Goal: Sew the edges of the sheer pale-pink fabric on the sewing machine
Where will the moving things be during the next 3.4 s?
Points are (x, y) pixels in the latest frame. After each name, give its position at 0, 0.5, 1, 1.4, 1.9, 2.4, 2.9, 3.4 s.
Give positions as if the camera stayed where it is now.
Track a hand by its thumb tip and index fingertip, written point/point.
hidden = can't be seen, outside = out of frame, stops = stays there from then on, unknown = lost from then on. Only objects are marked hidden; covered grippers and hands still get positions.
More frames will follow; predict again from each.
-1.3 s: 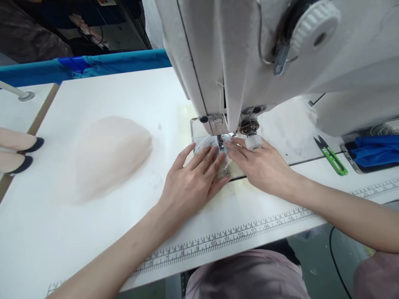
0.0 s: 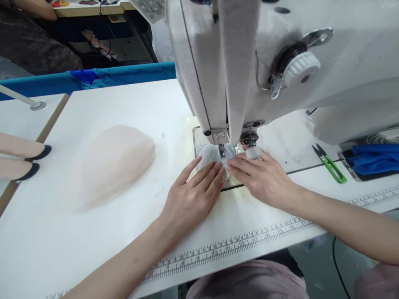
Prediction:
sheer pale-pink fabric piece: (219, 159) (218, 158) (219, 158) (219, 157) (219, 156) (218, 155) (219, 156) (168, 213)
left hand: (220, 184)/(228, 171) (221, 179)/(228, 166) (219, 184)/(226, 172) (218, 182)/(224, 169) (219, 186)/(224, 173) (220, 180)/(227, 166) (206, 168)/(212, 155) (147, 200)/(160, 217)
right hand: (243, 168)/(229, 167) (242, 166)/(231, 164) (243, 165)/(230, 166) (243, 164)/(231, 166) (243, 162)/(229, 162) (242, 161)/(226, 161) (245, 159)/(230, 160) (196, 205)/(171, 195)

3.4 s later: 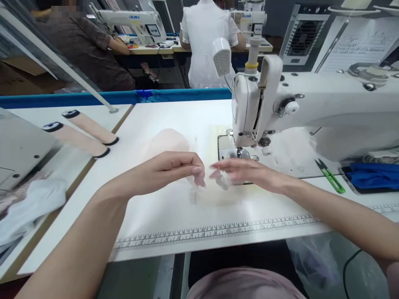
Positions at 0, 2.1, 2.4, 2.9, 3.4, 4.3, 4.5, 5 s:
sheer pale-pink fabric piece: hidden (285, 156) (294, 152) (313, 153) (321, 232) (242, 184) (244, 185) (243, 182)
left hand: (202, 166)/(203, 182) (201, 181)/(209, 177) (283, 189)/(290, 179) (299, 167)/(297, 156) (299, 208)/(288, 200) (239, 181)/(232, 184) (243, 177)/(233, 177) (239, 175)/(235, 177)
right hand: (226, 177)/(209, 171) (304, 158)/(288, 157) (304, 143)/(295, 143) (337, 142)/(328, 147) (300, 188)/(294, 196) (245, 180)/(246, 178) (245, 178)/(247, 177) (248, 174)/(247, 176)

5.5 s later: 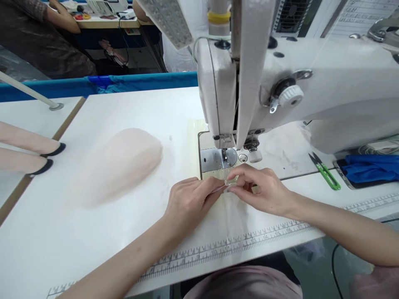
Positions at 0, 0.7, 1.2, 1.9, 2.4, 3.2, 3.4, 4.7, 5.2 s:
sheer pale-pink fabric piece: (231, 196) (232, 198) (231, 198) (228, 204) (229, 200) (231, 191) (230, 186) (231, 179) (231, 179)
left hand: (224, 186)/(219, 190) (224, 187)/(220, 190) (224, 186)/(220, 190) (226, 189)/(228, 178) (225, 190)/(221, 195) (229, 194)/(228, 188) (227, 186)/(232, 176) (227, 181)/(230, 169) (226, 181)/(230, 168)
right hand: (232, 189)/(227, 182) (233, 186)/(229, 179) (234, 189)/(230, 187) (238, 194)/(230, 200) (233, 185)/(232, 188) (226, 180)/(218, 165) (234, 175)/(226, 164) (236, 170)/(236, 162) (236, 168)/(235, 160)

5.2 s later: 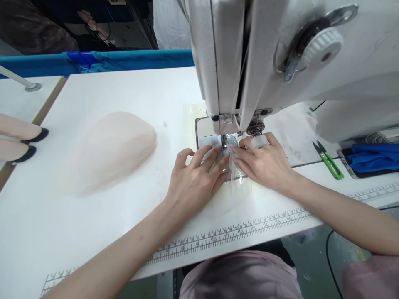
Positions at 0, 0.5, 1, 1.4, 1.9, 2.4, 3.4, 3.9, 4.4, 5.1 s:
sheer pale-pink fabric piece: (231, 168) (232, 170) (231, 177) (231, 170) (229, 156) (226, 166) (225, 160) (226, 155) (225, 161) (225, 149)
left hand: (226, 170)/(230, 157) (224, 172)/(229, 160) (222, 190)/(225, 189) (227, 181)/(223, 182) (230, 164)/(216, 179) (227, 179)/(231, 177) (223, 177)/(232, 165) (221, 164)/(231, 152) (220, 176)/(232, 165) (223, 143)/(228, 149)
right hand: (236, 157)/(235, 149) (239, 157)/(236, 149) (245, 190)/(237, 181) (245, 170)/(244, 176) (243, 152)/(236, 153) (242, 169)/(241, 177) (241, 159)/(235, 164) (240, 150)/(236, 156) (242, 159)/(232, 168) (238, 142)/(233, 147)

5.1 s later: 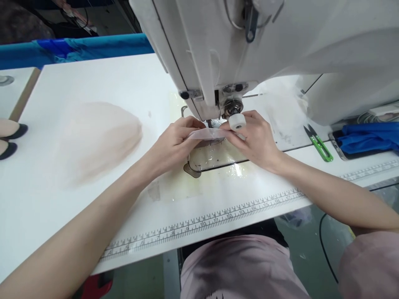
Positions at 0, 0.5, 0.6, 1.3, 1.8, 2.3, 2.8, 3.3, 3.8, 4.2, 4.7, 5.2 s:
sheer pale-pink fabric piece: (211, 136) (214, 149) (214, 147) (210, 142) (211, 141) (211, 141) (212, 141) (212, 143) (208, 147) (215, 147) stops
left hand: (207, 129)/(215, 137) (213, 163)/(220, 153) (212, 166)/(222, 155) (208, 163)/(219, 150) (207, 153)/(217, 143) (206, 155)/(216, 144) (206, 151)/(214, 139) (206, 151)/(214, 140) (197, 147)/(206, 141) (212, 159)/(217, 145) (217, 163)/(220, 143) (218, 162)/(218, 142)
right hand: (223, 128)/(220, 134) (227, 151)/(222, 158) (229, 151)/(224, 159) (226, 147)/(224, 153) (228, 140)/(219, 142) (229, 143)/(218, 142) (230, 140)/(218, 139) (231, 140)/(219, 138) (227, 146)/(214, 148) (234, 143)/(221, 142) (234, 140)/(220, 138) (235, 140)/(221, 135)

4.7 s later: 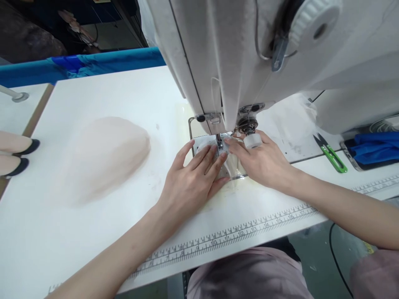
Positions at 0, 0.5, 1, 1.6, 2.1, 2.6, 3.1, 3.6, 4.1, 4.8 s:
sheer pale-pink fabric piece: (223, 157) (222, 157) (222, 161) (221, 161) (220, 159) (220, 157) (219, 154) (217, 150) stops
left hand: (227, 176)/(229, 155) (228, 175)/(227, 154) (215, 176)/(221, 170) (216, 173)/(223, 158) (216, 180)/(227, 164) (215, 178)/(227, 162) (212, 175)/(225, 163) (218, 175)/(226, 160) (219, 174)/(223, 157) (219, 165)/(219, 146)
right hand: (243, 152)/(228, 149) (243, 152)/(229, 146) (229, 197)/(226, 164) (237, 162)/(230, 167) (237, 167)/(235, 175) (236, 166)/(233, 172) (233, 166)/(229, 169) (234, 162)/(226, 164) (230, 162)/(225, 157) (229, 159)/(225, 150)

